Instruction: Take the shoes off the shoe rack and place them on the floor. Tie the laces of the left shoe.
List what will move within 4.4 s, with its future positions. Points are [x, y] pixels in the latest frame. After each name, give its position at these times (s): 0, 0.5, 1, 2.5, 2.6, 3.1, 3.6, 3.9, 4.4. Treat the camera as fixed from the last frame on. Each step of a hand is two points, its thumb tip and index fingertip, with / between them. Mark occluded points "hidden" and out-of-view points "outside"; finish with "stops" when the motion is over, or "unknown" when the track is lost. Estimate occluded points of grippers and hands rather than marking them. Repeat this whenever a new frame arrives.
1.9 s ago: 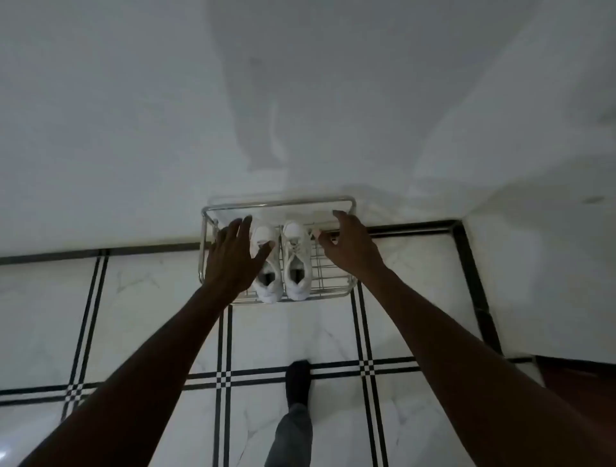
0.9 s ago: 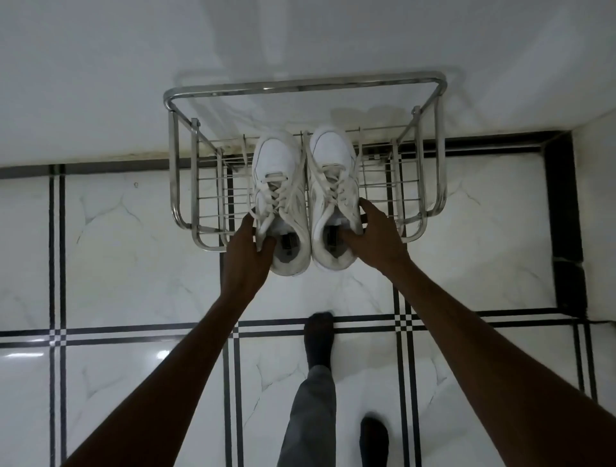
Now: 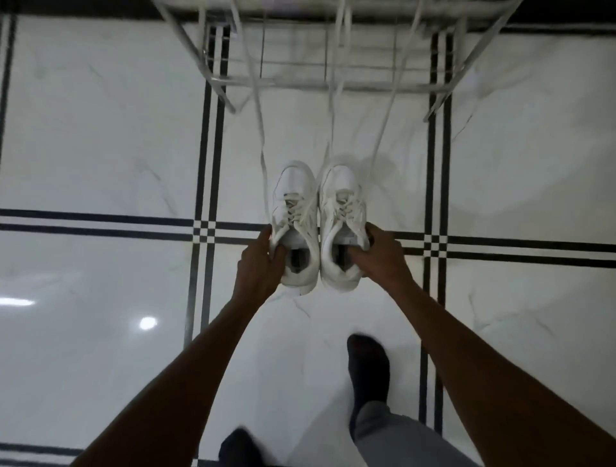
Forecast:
white sneaker: [295, 227] [298, 242] [297, 248] [279, 265] [277, 267] [271, 279] [274, 276] [274, 273] [278, 264]
white sneaker: [343, 226] [336, 240] [340, 253] stops
left hand: [280, 245]/[279, 238] [295, 262]/[285, 248] [290, 248]/[286, 246] [266, 245]/[260, 253] [269, 243]/[262, 252] [257, 232]/[266, 232] [259, 228]/[273, 246] [259, 236]/[258, 220] [218, 236]/[213, 236]
right hand: [350, 248]/[354, 238] [339, 268]/[352, 251] [300, 237]/[309, 244] [292, 245]/[293, 247] [285, 244]/[290, 247] [257, 256]/[259, 262] [280, 251]/[277, 249] [276, 243]/[279, 237] [307, 237]/[312, 238]

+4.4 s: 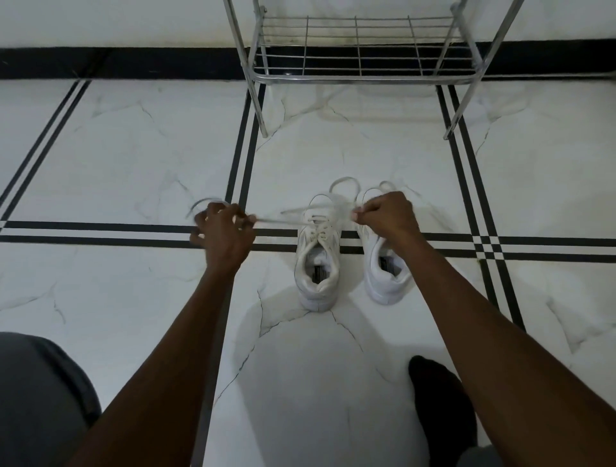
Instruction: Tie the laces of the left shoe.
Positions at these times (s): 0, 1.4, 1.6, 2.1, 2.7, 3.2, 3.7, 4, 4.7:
left hand: [251, 218]/[244, 221] [281, 253]/[293, 242] [304, 244]/[307, 244] [296, 251]/[291, 248] [289, 258]/[287, 248] [284, 259]/[285, 251] [289, 247]/[285, 252] [281, 234]/[292, 245] [298, 220]/[306, 216]
right hand: [352, 214]/[357, 218] [347, 246]/[340, 241] [339, 243]/[336, 243] [335, 250]/[327, 246] [333, 242]/[337, 256] [339, 251]/[338, 257] [332, 247]/[335, 250] [338, 220]/[332, 234] [325, 226]/[319, 204]

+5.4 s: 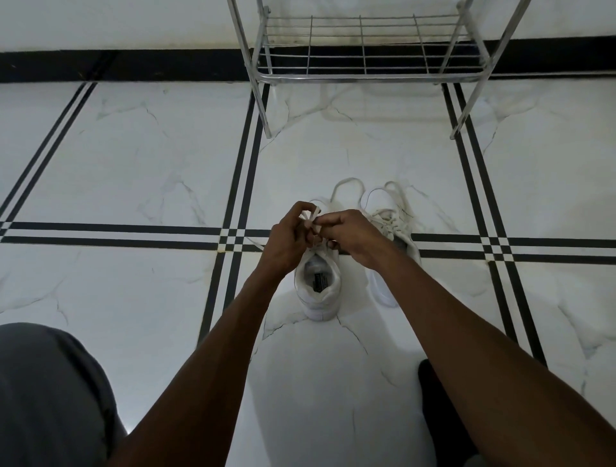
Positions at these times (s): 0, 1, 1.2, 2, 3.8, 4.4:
left hand: [307, 225]/[317, 214] [301, 232]/[304, 212] [304, 237]/[314, 221] [288, 238]/[287, 239] [258, 263]/[269, 260] [301, 246]/[304, 242]
right hand: [319, 231]/[308, 228] [323, 229]/[321, 229] [319, 224]/[320, 224] [356, 241]/[351, 238] [368, 241]/[367, 243] [341, 250]/[335, 250]

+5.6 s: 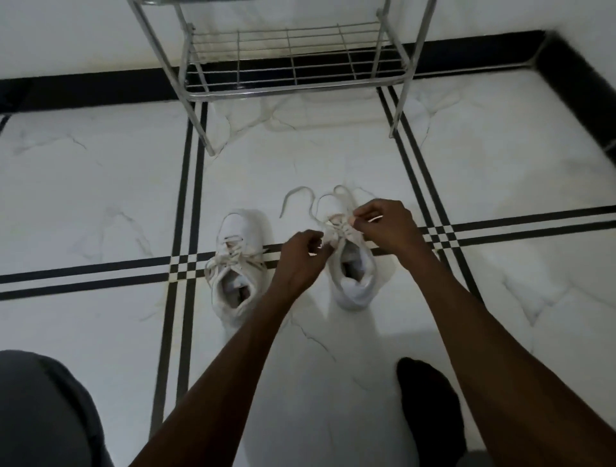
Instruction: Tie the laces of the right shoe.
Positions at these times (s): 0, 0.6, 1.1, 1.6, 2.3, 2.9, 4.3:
white sneaker: [348, 251] [328, 255] [315, 267] [311, 272] stops
left hand: [333, 243]/[323, 238] [326, 254]/[316, 234] [304, 247]/[301, 248] [292, 251]/[293, 253] [293, 209]/[295, 228] [301, 217]/[306, 218] [280, 258]/[288, 256]
right hand: [352, 222]/[356, 218] [330, 240]/[337, 238] [319, 247]/[321, 244] [327, 250]/[322, 245] [292, 242]/[293, 249] [314, 230]/[316, 222] [330, 250]/[323, 250]

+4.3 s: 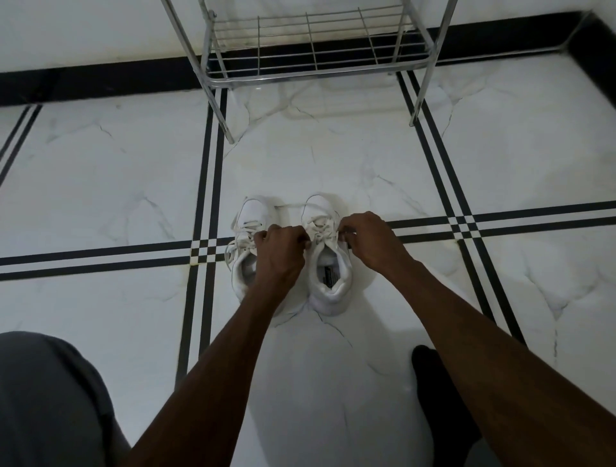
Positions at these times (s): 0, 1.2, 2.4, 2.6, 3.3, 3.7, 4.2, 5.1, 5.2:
left hand: [297, 243]/[305, 242] [287, 259]/[299, 257] [293, 262]/[303, 249] [300, 250]/[305, 251] [313, 219]/[317, 236] [313, 213]/[323, 224] [316, 217]/[327, 207] [321, 226]/[309, 212] [322, 229]/[308, 212]
right hand: [347, 236]/[340, 236] [367, 248]/[358, 248] [365, 249]/[356, 249] [363, 247]/[354, 247] [348, 217]/[349, 228] [346, 216]/[334, 212] [338, 221]/[344, 212] [330, 221]/[327, 216] [331, 224]/[327, 219]

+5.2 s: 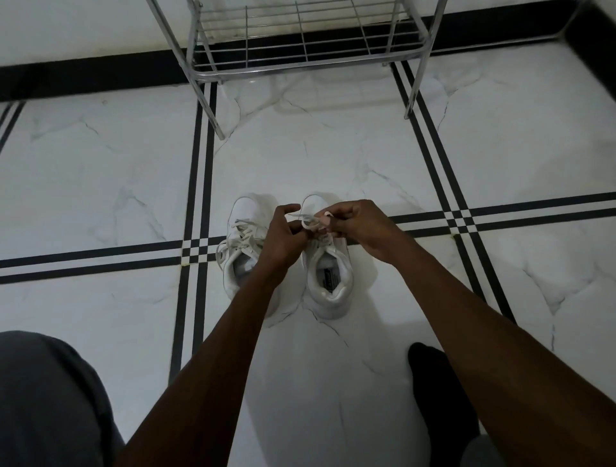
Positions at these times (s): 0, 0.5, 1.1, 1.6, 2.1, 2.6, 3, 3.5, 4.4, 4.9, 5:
left hand: [315, 227]/[300, 209] [303, 220]/[306, 208] [302, 228]/[303, 230] [298, 214]/[295, 230] [276, 238]/[276, 236] [298, 215]/[291, 226] [290, 223]/[281, 229] [280, 236]/[278, 243] [279, 250]/[281, 245] [271, 221]/[258, 211] [247, 220]/[225, 214]
right hand: [324, 222]/[320, 217] [322, 227]/[326, 224] [345, 230]/[352, 229] [355, 235]/[360, 233] [367, 235]/[371, 234] [366, 231]/[368, 227] [370, 235]/[375, 231] [380, 234]/[387, 232] [387, 237]/[386, 236] [342, 258]/[345, 234] [337, 265]/[344, 232]

